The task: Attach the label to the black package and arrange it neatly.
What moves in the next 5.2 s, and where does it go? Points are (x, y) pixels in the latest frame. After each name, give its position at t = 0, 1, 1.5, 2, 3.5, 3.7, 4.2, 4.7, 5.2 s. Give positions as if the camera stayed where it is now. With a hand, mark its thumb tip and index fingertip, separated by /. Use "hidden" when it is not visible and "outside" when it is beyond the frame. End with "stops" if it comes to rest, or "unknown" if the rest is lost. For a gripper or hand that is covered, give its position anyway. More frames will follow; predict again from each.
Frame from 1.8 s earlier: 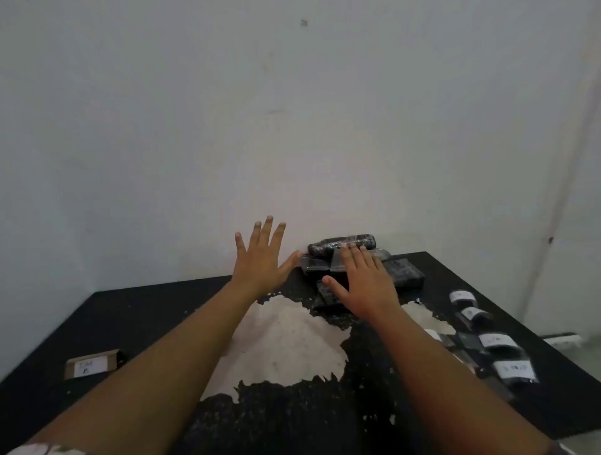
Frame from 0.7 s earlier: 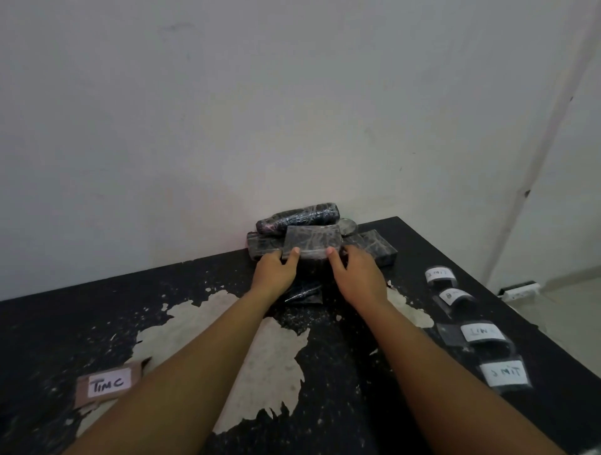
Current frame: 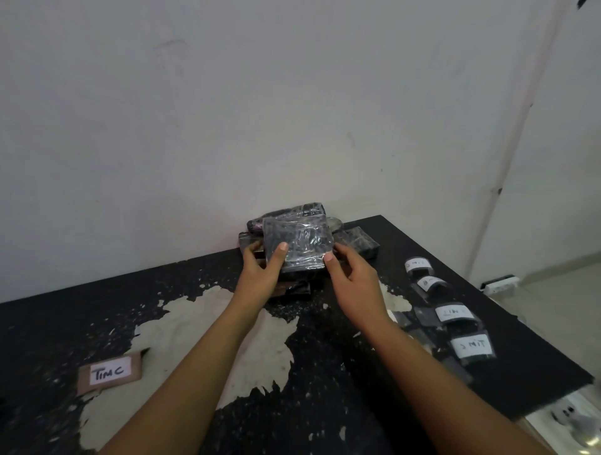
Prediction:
thick black wrapped box: (299, 244) (343, 259) (339, 264) (315, 265) (303, 282) (306, 291) stops
white "Tim B" label: (392, 317) (392, 317) (392, 317) (383, 322) (355, 261) (344, 262) (316, 280) (313, 279) (311, 278)
left hand: (284, 241)/(264, 242) (333, 252)/(315, 249) (330, 256)/(311, 255) (302, 258)/(284, 256) (295, 279)/(268, 280) (305, 289)/(272, 289) (300, 284)/(281, 288) (285, 282)/(282, 283) (279, 280)/(277, 282)
right hand: (329, 253)/(334, 242) (382, 290)/(373, 275) (376, 314)/(373, 305) (369, 307)/(364, 307) (354, 263)/(360, 266) (343, 268)/(349, 274) (323, 284)/(323, 276) (317, 283)/(316, 275) (313, 288)/(329, 260)

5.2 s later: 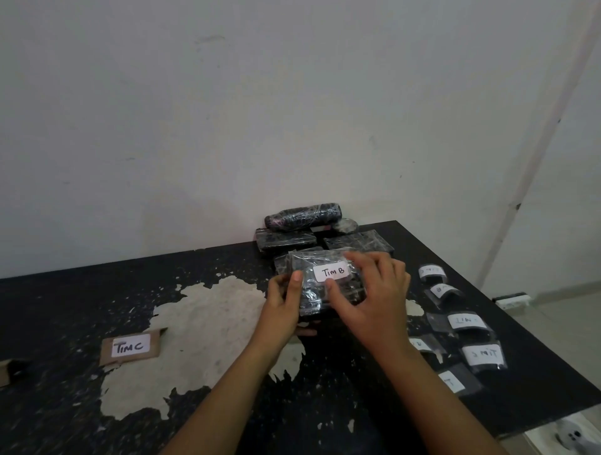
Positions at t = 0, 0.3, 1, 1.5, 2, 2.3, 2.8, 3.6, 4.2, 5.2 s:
thick black wrapped box: (325, 282) (323, 281) (319, 288) (312, 285) (309, 282) (311, 282) (309, 284) (304, 296) (269, 295) (247, 278)
white "Tim B" label: (332, 272) (329, 271) (331, 274) (321, 273) (317, 272) (316, 273) (314, 275) (309, 288) (272, 286) (248, 265)
left hand: (299, 272)/(295, 275) (296, 273)/(290, 272) (305, 278)/(291, 267) (283, 277)/(291, 277) (289, 267)/(283, 267) (287, 268)/(287, 269) (281, 267)/(290, 268) (293, 276)/(281, 273) (261, 280)/(245, 279) (235, 260)/(217, 264)
right hand: (332, 282)/(349, 257) (339, 271)/(358, 263) (345, 268)/(348, 272) (335, 264)/(338, 270) (334, 262)/(339, 268) (336, 262)/(350, 262) (339, 259)/(345, 259) (311, 287)/(334, 250) (273, 288)/(292, 272) (306, 275)/(316, 272)

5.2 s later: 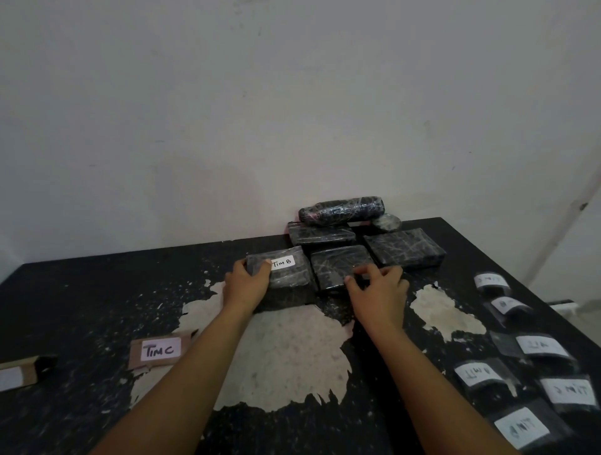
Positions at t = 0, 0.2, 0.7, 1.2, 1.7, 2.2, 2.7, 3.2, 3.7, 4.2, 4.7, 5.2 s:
flat black wrapped package: (341, 266) (342, 267) (357, 272) (387, 293) (420, 345) (456, 359) (462, 360) (438, 359) (411, 368) (391, 364) (392, 366) (411, 379)
white "Tim B" label: (478, 373) (478, 373) (478, 373) (478, 373) (478, 373) (478, 373) (471, 368) (449, 316) (389, 330) (377, 332) stops
left hand: (269, 257)/(248, 260) (268, 255)/(250, 259) (258, 245)/(249, 256) (332, 271)/(316, 269) (362, 313)/(355, 310) (383, 321)/(377, 315) (386, 321)/(379, 315) (373, 319)/(369, 316) (337, 304)/(367, 324) (326, 302)/(350, 317) (326, 304)/(354, 317) (361, 318)/(367, 322)
right hand: (348, 278)/(358, 275) (347, 276)/(373, 270) (383, 272)/(390, 268) (403, 292)/(412, 286) (436, 339)/(440, 323) (481, 393)/(462, 338) (470, 360)/(469, 356) (452, 321)/(454, 321) (390, 323)/(398, 333) (373, 326)/(379, 332) (368, 327)/(378, 332) (369, 326)/(383, 334)

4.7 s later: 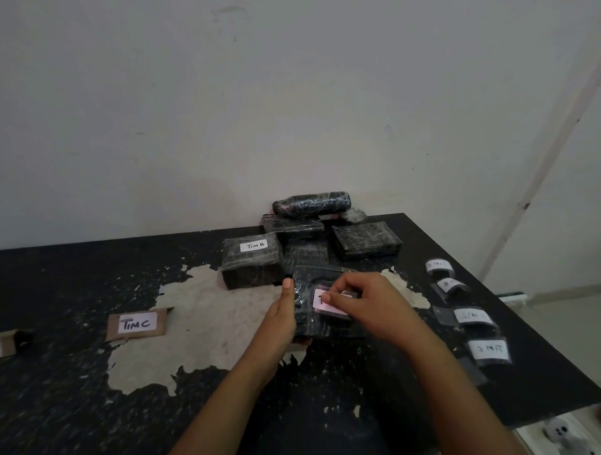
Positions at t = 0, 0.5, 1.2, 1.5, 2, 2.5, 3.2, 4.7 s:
flat black wrapped package: (322, 302) (326, 303) (321, 294) (322, 293) (320, 291) (312, 289) (316, 289) (255, 248)
white "Tim B" label: (331, 301) (333, 304) (322, 292) (322, 292) (321, 289) (313, 288) (319, 288) (251, 243)
left hand: (287, 276)/(314, 291) (316, 286)/(323, 294) (299, 285)/(307, 289) (298, 281)/(307, 285) (297, 279)/(307, 285) (290, 279)/(300, 284) (297, 277)/(305, 283) (227, 241)/(226, 239)
right hand: (323, 296)/(332, 300) (324, 295)/(336, 302) (344, 285)/(348, 281) (350, 280)/(358, 278) (359, 282)/(376, 269) (344, 282)/(363, 272) (348, 285)/(363, 278) (274, 240)/(282, 228)

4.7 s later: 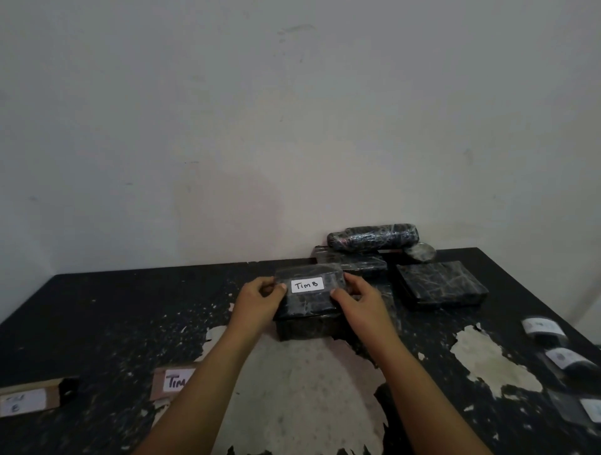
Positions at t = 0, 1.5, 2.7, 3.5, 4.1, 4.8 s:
flat black wrapped package: (383, 300) (383, 300) (383, 300) (383, 300) (394, 309) (419, 342)
white "Tim B" label: (566, 358) (566, 358) (566, 358) (581, 358) (525, 330) (471, 337)
left hand: (281, 283)/(280, 280) (306, 281)/(307, 284) (503, 356)/(503, 368) (482, 347)/(482, 356) (421, 332)/(395, 304) (417, 344)/(376, 299)
right hand: (336, 286)/(343, 269) (385, 310)/(387, 309) (573, 354)/(597, 364) (586, 360)/outside (523, 331)/(542, 320) (493, 348)/(484, 328)

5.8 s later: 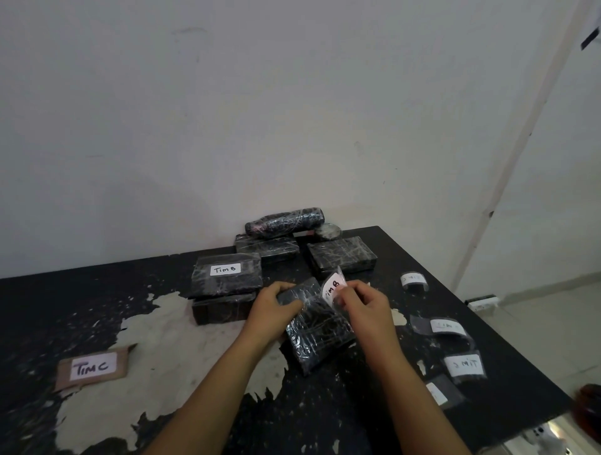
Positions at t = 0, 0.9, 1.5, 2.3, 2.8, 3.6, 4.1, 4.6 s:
flat black wrapped package: (316, 325) (306, 307) (303, 306) (297, 310) (295, 311) (289, 307) (288, 325) (283, 314)
white "Tim B" label: (332, 288) (311, 298) (308, 301) (301, 305) (301, 309) (292, 303) (289, 312) (286, 307)
left hand: (302, 304)/(298, 290) (311, 295)/(301, 285) (298, 315)/(294, 286) (293, 315)/(290, 286) (291, 321)/(291, 289) (253, 290)/(274, 286) (278, 302)/(276, 293) (266, 287)/(264, 276)
right hand: (339, 291)/(336, 305) (316, 296)/(316, 305) (319, 300)/(313, 312) (333, 300)/(307, 310) (302, 306)/(310, 306) (310, 295)/(304, 303) (301, 301)/(297, 308) (304, 303)/(303, 307)

